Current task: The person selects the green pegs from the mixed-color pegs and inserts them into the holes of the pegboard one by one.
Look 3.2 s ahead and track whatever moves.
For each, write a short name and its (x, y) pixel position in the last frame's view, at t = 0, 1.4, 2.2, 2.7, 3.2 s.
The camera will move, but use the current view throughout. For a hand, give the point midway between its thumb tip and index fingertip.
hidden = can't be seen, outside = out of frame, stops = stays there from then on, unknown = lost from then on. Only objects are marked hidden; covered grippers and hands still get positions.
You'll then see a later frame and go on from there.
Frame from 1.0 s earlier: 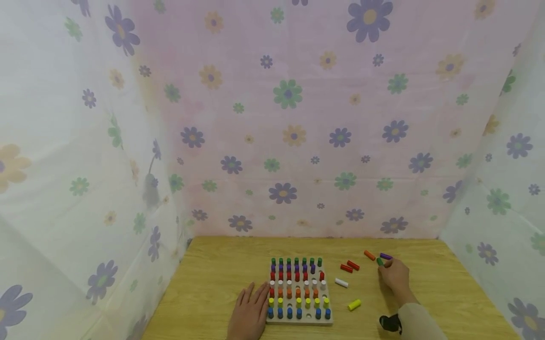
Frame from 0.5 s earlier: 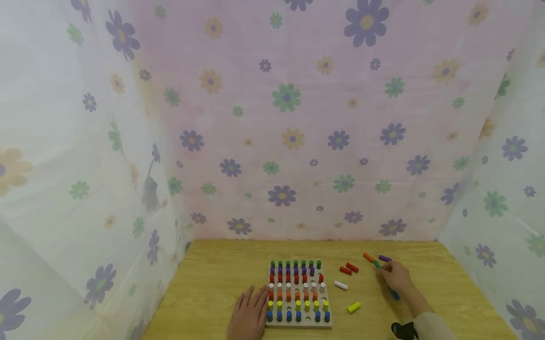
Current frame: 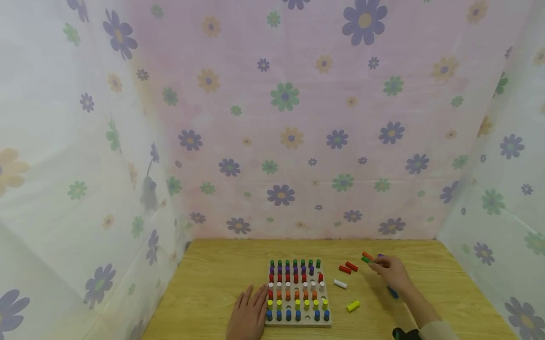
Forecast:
green peg: (366, 260) (332, 268) (322, 270) stops
right hand: (364, 264) (328, 267) (318, 269) stops

